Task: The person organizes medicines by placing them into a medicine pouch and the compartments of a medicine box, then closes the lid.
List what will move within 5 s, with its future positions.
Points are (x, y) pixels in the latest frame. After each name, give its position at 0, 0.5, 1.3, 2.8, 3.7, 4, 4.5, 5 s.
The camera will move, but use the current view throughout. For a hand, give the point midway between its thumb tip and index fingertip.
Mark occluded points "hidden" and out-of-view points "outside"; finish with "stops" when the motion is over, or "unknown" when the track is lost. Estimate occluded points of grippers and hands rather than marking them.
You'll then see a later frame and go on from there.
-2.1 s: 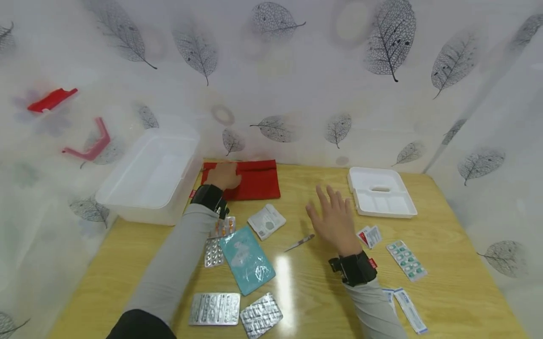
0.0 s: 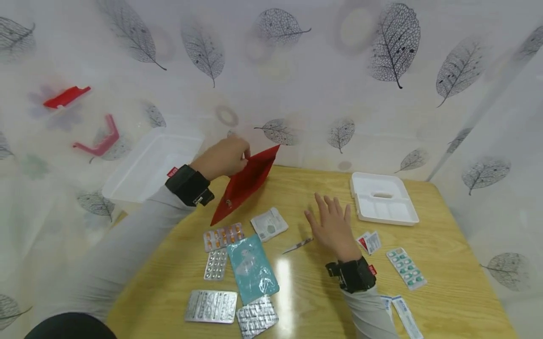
red medicine pouch: (246, 184) (238, 200) (205, 209) (208, 210) (223, 219) stops
thin metal tweezers: (298, 246) (298, 246) (298, 246) (290, 237) hidden hidden hidden (228, 236)
left hand: (246, 161) (226, 174) (190, 187) (192, 187) (210, 196) (211, 197) (207, 195) (205, 191)
right hand: (311, 203) (304, 206) (295, 230) (300, 240) (249, 218) (232, 224) (245, 211) (275, 199)

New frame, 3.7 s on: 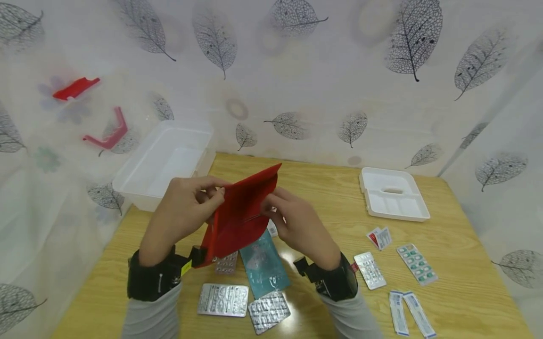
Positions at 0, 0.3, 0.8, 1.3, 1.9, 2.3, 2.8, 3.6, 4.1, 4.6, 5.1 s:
white square sachet: (272, 227) (272, 227) (272, 227) (272, 227) (281, 219) (280, 216) (282, 216) (270, 215) (247, 226) (243, 217) (237, 213)
left hand: (224, 191) (226, 192) (221, 191) (219, 186) (216, 183) (215, 184) (211, 182) (216, 184) (219, 187) (219, 186) (211, 183)
right hand: (263, 214) (245, 219) (259, 207) (287, 195) (289, 216) (289, 207) (289, 207) (285, 200) (257, 206) (258, 211) (273, 214)

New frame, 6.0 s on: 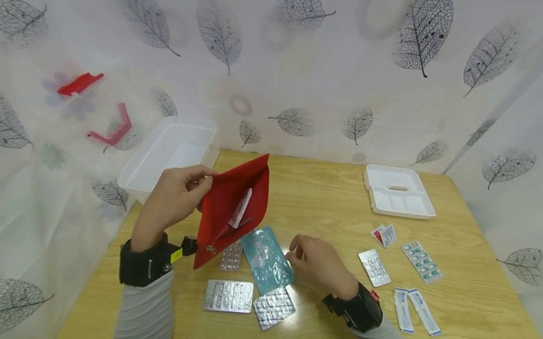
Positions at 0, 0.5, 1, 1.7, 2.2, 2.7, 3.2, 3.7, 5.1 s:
red medicine pouch: (232, 208) (232, 209) (235, 209) (236, 210) (238, 210) (237, 209) (236, 210) (244, 214) (230, 203)
teal flat packet: (267, 260) (265, 260) (265, 259) (288, 233) (292, 220) (285, 207) (260, 213) (250, 217) (227, 216)
left hand: (214, 180) (216, 181) (218, 181) (220, 182) (222, 184) (221, 184) (228, 188) (231, 189) (210, 178)
right hand: (289, 256) (280, 267) (281, 268) (294, 242) (295, 227) (289, 215) (261, 217) (248, 219) (273, 276)

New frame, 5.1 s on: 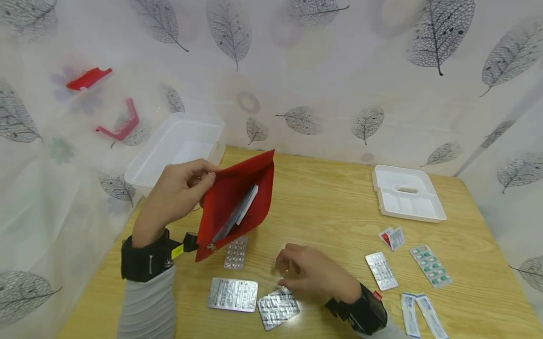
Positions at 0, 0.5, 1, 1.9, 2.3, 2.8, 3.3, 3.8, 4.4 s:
red medicine pouch: (237, 202) (226, 200) (227, 200) (233, 204) (235, 205) (240, 209) (241, 211) (241, 208) (239, 201)
teal flat packet: (234, 216) (226, 210) (227, 212) (231, 217) (232, 218) (227, 237) (239, 231) (241, 223) (239, 214)
silver blister pack of orange capsules: (278, 308) (278, 308) (281, 297) (273, 253) (258, 237) (242, 223) (237, 226) (236, 221) (234, 213)
left hand: (217, 177) (207, 172) (210, 174) (217, 177) (220, 179) (228, 184) (232, 185) (227, 182) (220, 174)
right hand: (278, 276) (282, 300) (286, 292) (276, 252) (266, 232) (251, 219) (253, 220) (252, 241) (245, 277)

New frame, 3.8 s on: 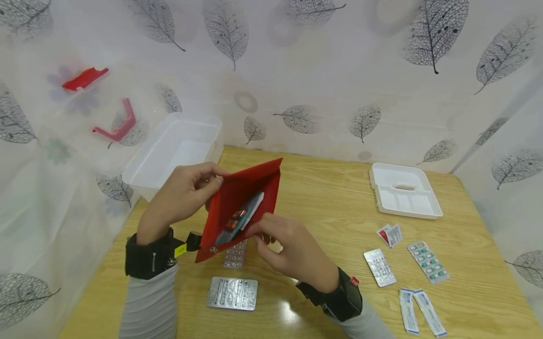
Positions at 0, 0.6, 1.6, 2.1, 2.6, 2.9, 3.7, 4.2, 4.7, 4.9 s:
red medicine pouch: (240, 207) (237, 200) (225, 199) (227, 202) (229, 203) (230, 204) (237, 207) (240, 212) stops
white square sachet: (254, 209) (251, 201) (239, 200) (242, 203) (244, 203) (245, 204) (256, 203) (257, 213) (257, 223) (259, 218)
teal flat packet: (240, 221) (238, 213) (227, 209) (232, 212) (233, 212) (234, 213) (246, 210) (247, 217) (248, 226) (248, 224)
silver blister pack of orange capsules: (235, 219) (233, 212) (224, 212) (226, 215) (227, 215) (228, 216) (231, 223) (236, 226) (242, 228) (242, 227)
silver blister pack of red-yellow capsules: (232, 293) (232, 293) (229, 297) (229, 302) (236, 295) (240, 277) (255, 215) (238, 225) stops
left hand: (225, 181) (218, 173) (205, 169) (209, 172) (212, 174) (214, 174) (223, 181) (229, 185) stops
right hand: (251, 239) (245, 275) (236, 299) (238, 297) (249, 286) (254, 269) (269, 217) (254, 220) (265, 220) (269, 238)

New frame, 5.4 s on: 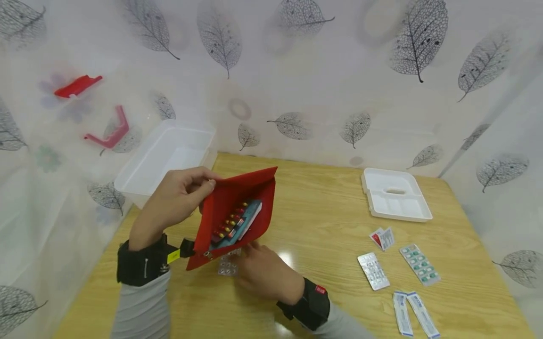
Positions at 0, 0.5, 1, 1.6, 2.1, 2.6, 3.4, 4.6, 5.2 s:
red medicine pouch: (234, 216) (232, 217) (236, 217) (235, 217) (237, 219) (240, 219) (239, 220) (226, 207) (224, 206)
white square sachet: (251, 219) (250, 221) (255, 220) (254, 220) (255, 221) hidden hidden (248, 205) (245, 206)
teal flat packet: (242, 224) (241, 224) (244, 225) (244, 225) (245, 227) (246, 230) (239, 245) (239, 212) (236, 211)
silver blister pack of orange capsules: (235, 229) (234, 229) (238, 231) (237, 231) (238, 232) (239, 235) hidden (231, 218) (228, 218)
silver blister pack of red-yellow capsules: (230, 222) (229, 223) (232, 225) (231, 225) (232, 228) (236, 227) (228, 239) (226, 212) (223, 212)
small silver blister pack of round tablets: (228, 264) (235, 276) (245, 281) (254, 283) (269, 279) (267, 228) hidden hidden hidden
left hand: (217, 184) (218, 185) (222, 187) (221, 187) (224, 189) (227, 190) (231, 192) (205, 175) (201, 174)
right hand: (234, 269) (235, 274) (244, 281) (244, 278) (256, 273) (259, 232) (241, 238) (261, 225) (244, 236)

